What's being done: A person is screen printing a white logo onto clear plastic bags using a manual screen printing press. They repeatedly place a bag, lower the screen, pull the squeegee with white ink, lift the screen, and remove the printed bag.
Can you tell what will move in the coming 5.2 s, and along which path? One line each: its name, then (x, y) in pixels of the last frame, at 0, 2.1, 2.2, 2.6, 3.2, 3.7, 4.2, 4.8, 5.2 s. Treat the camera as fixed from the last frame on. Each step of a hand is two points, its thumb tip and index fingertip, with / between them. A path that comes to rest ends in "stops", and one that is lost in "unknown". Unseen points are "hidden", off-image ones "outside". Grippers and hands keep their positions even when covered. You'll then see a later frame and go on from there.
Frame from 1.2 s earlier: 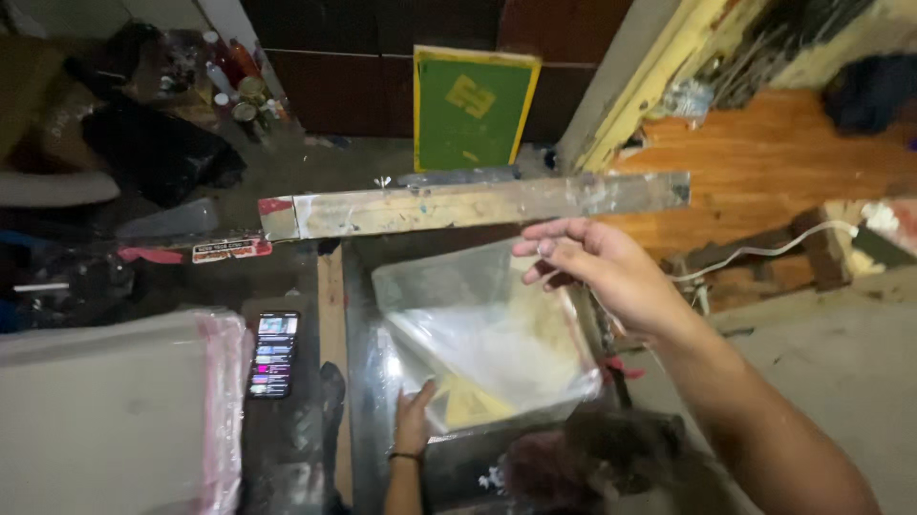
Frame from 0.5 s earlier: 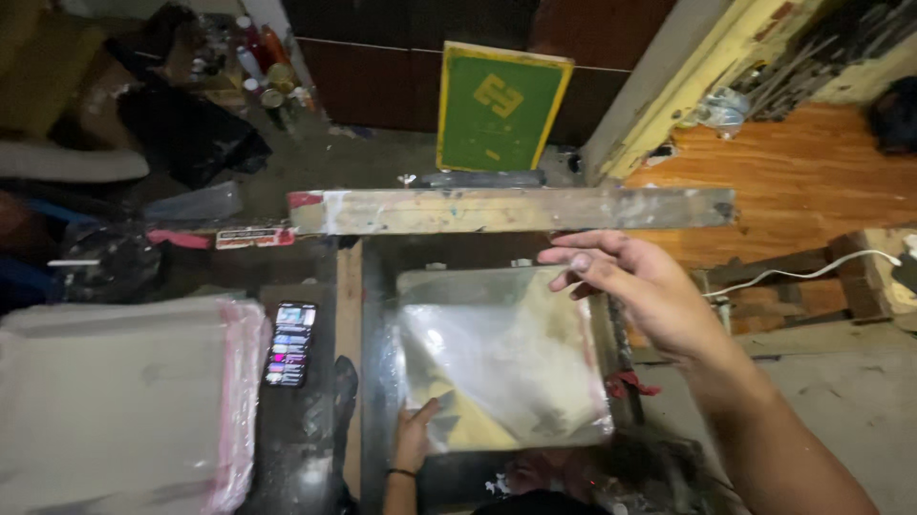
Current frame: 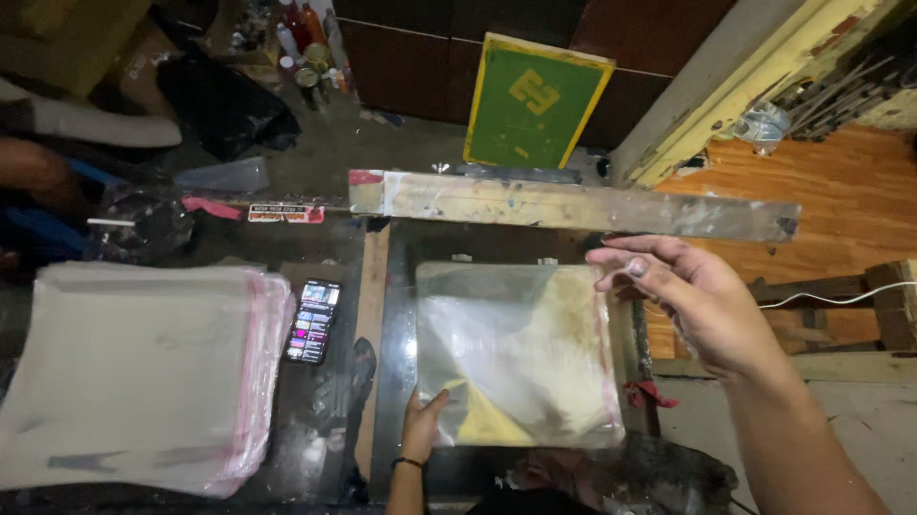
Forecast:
wooden screen printing frame: (570, 203) (621, 215) (589, 207) (548, 256) (572, 271) (592, 260) (589, 258) (565, 245) (558, 241)
stack of clear plastic bags: (519, 353) (617, 356) (566, 351) (534, 358) (525, 407) (578, 380) (521, 380) (505, 369) (525, 381)
left hand: (447, 391)/(433, 376) (497, 397)/(492, 366) (463, 400)/(454, 371) (437, 409)/(418, 383) (335, 274)/(392, 230) (443, 286)/(454, 220) (431, 297)/(451, 231) (393, 301)/(445, 248) (346, 275)/(420, 244)
right hand: (633, 265)/(608, 245) (691, 275)/(670, 269) (691, 272)/(668, 267) (637, 291)/(629, 309) (618, 311)/(602, 313) (526, 461)/(517, 472) (599, 393)/(591, 395) (551, 367)/(560, 362) (560, 383)/(556, 359)

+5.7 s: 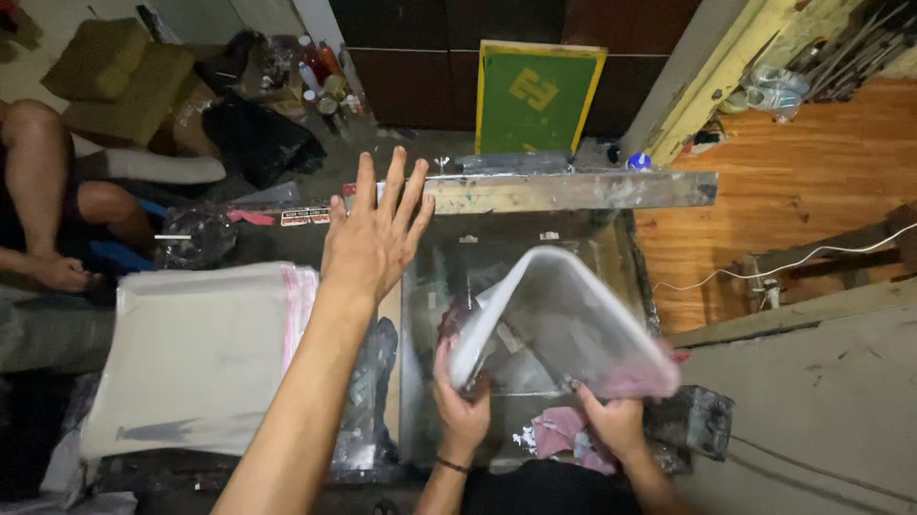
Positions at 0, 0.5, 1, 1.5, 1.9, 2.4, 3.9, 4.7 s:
wooden screen printing frame: (530, 189) (523, 193) (519, 181) (523, 194) (527, 192) (518, 185) (511, 217) (522, 222)
stack of clear plastic bags: (552, 318) (530, 316) (523, 324) (529, 342) (519, 335) (536, 328) (520, 335) (529, 335)
left hand: (356, 223)/(412, 181) (351, 236)/(413, 195) (332, 213)/(383, 175) (356, 229)/(416, 182) (360, 254)/(426, 205) (389, 279)/(423, 240) (429, 276)/(427, 228) (430, 282)/(432, 246)
right hand: (576, 386)/(616, 365) (580, 349)/(618, 313) (588, 357)/(614, 320) (605, 356)/(619, 334) (599, 294)/(620, 250) (593, 281)/(606, 277) (604, 392)/(614, 352) (614, 383)/(610, 347)

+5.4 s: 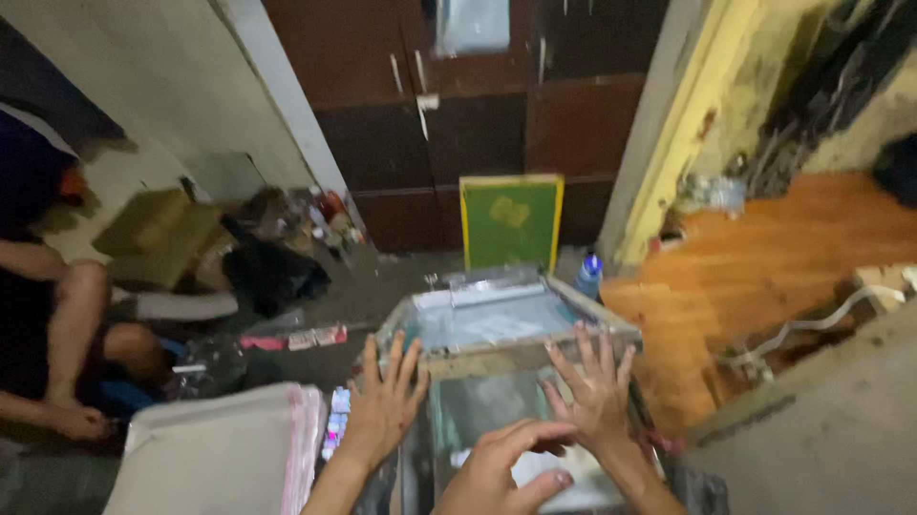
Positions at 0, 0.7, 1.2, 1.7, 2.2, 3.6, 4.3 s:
wooden screen printing frame: (499, 322) (492, 332) (487, 337) (483, 340) (484, 342) (495, 337) (508, 335)
stack of clear plastic bags: (516, 429) (516, 429) (516, 429) (516, 429) (516, 429) (516, 429) (535, 447)
left hand: (408, 399)/(422, 365) (420, 385)/(419, 342) (415, 392)/(424, 352) (418, 404)/(422, 359) (413, 404)/(423, 361) (442, 442)/(438, 399) outside/(457, 490)
right hand: (546, 384)/(550, 347) (552, 380)/(552, 345) (557, 382)/(552, 347) (564, 383)/(551, 346) (565, 382)/(554, 343) (565, 384)/(560, 345) (579, 373)/(559, 340)

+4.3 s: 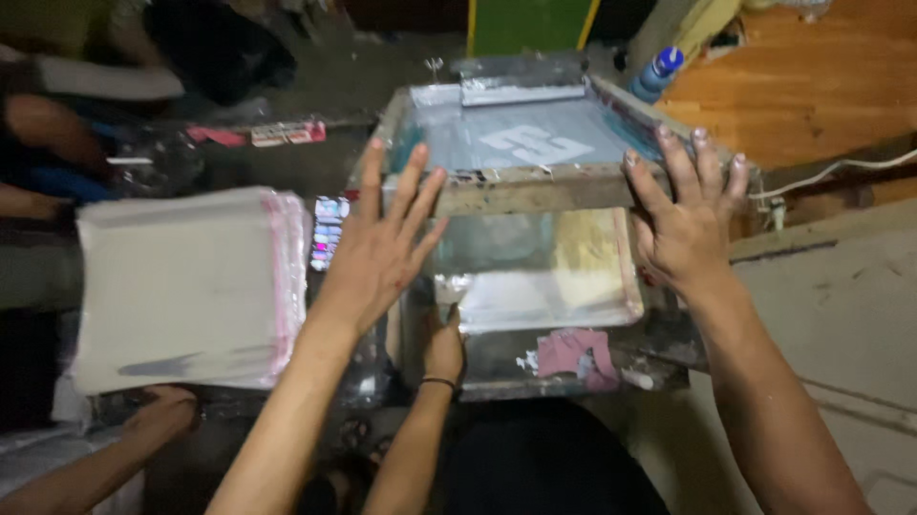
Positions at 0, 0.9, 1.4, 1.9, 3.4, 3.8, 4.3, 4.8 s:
wooden screen printing frame: (537, 146) (510, 222) (507, 219) (504, 216) (500, 216) (507, 219) (503, 200) (475, 105)
dark squeegee: (521, 79) (521, 79) (522, 83) (481, 97) (501, 277) (489, 133) (485, 233) (503, 26)
stack of clear plastic bags: (537, 269) hidden hidden hidden hidden hidden hidden (528, 252)
left hand: (462, 336)/(454, 304) (390, 293)/(399, 292) unknown
right hand: (637, 204)/(628, 158) (561, 321)/(545, 295) (531, 123)/(518, 89) (494, 139)/(482, 119) (520, 293)/(519, 287) (506, 156)/(504, 161) (539, 281)/(529, 242) (553, 38)/(588, 23)

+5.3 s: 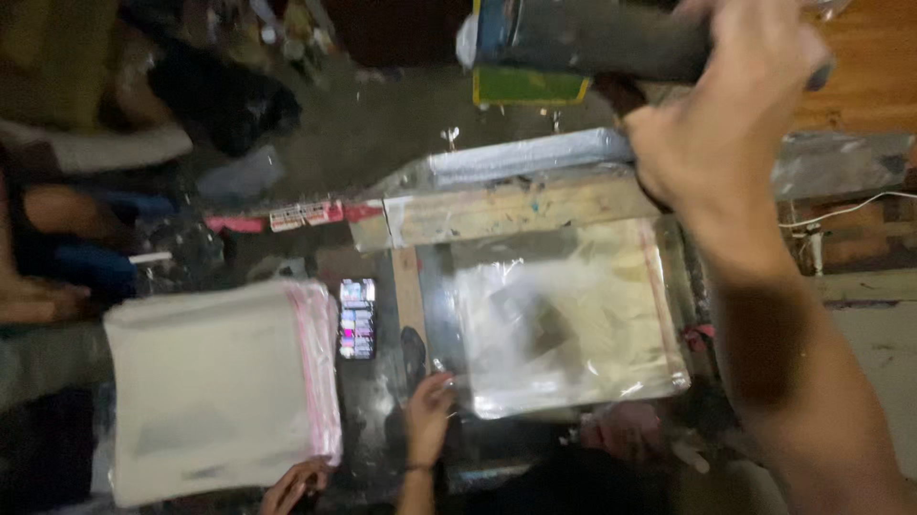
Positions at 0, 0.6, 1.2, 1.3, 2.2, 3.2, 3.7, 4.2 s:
wooden screen printing frame: (602, 186) (586, 242) (580, 219) (578, 223) (538, 306) (525, 284) (530, 291) (531, 293)
dark squeegee: (638, 40) (630, 136) (631, 111) (630, 108) (554, 239) (546, 328) (545, 284) (586, 365)
clear plastic bag with logo: (545, 322) (352, 402) hidden hidden hidden hidden hidden hidden
left hand: (452, 390)/(451, 376) (256, 439)/(284, 418) (536, 405)/(543, 399) (539, 407)/(545, 400) (443, 411)/(449, 423) (446, 400)/(445, 401) (427, 402)/(453, 397) (467, 391)/(461, 362)
right hand: (620, 64)/(689, 28) (611, 162)/(656, 125) (620, 147)/(672, 97) (634, 147)/(676, 98) (553, 259)/(566, 233) (554, 335)/(540, 321) (544, 294)/(537, 278) (614, 350)/(601, 330)

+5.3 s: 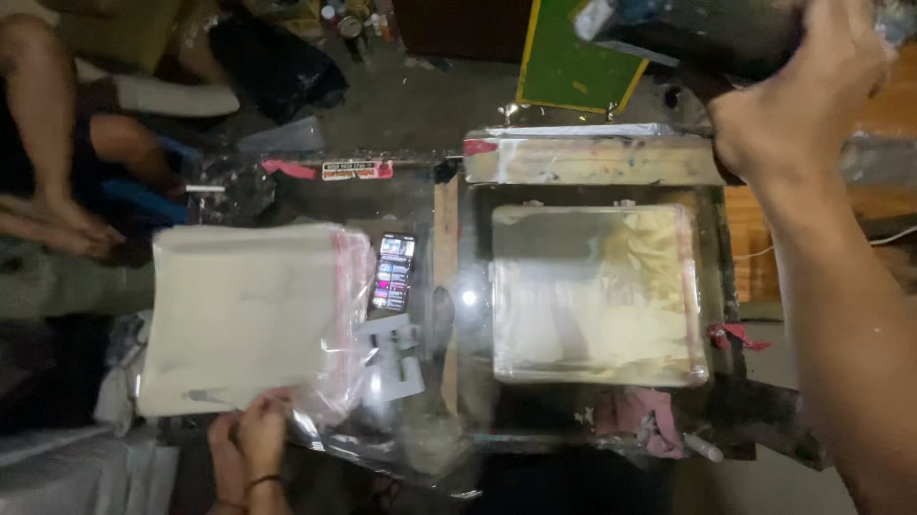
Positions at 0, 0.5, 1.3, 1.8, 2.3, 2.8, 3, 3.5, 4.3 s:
wooden screen printing frame: (645, 157) (648, 147) (651, 132) (586, 251) (568, 270) (566, 264) (567, 257) (582, 272) (665, 109)
dark squeegee: (724, 31) (711, 33) (716, 15) (649, 191) (581, 226) (587, 336) (584, 249) (600, 302) (718, 10)
clear plastic bag with logo: (384, 365) (316, 380) hidden hidden hidden hidden hidden hidden hidden
left hand: (282, 403)/(293, 397) (542, 312)/(518, 281) (561, 312)/(528, 273) (459, 361)/(462, 360) (466, 364)/(474, 370) (470, 359)/(477, 381) (469, 361)/(472, 384) (465, 360)/(465, 349) (527, 320)/(531, 318)
right hand: (741, 48)/(773, 19) (687, 61)/(760, 25) (684, 39)/(770, 10) (637, 216)/(652, 186) (572, 236)/(575, 223) (591, 339)/(578, 321) (584, 256)/(574, 244) (597, 316)/(592, 293) outside

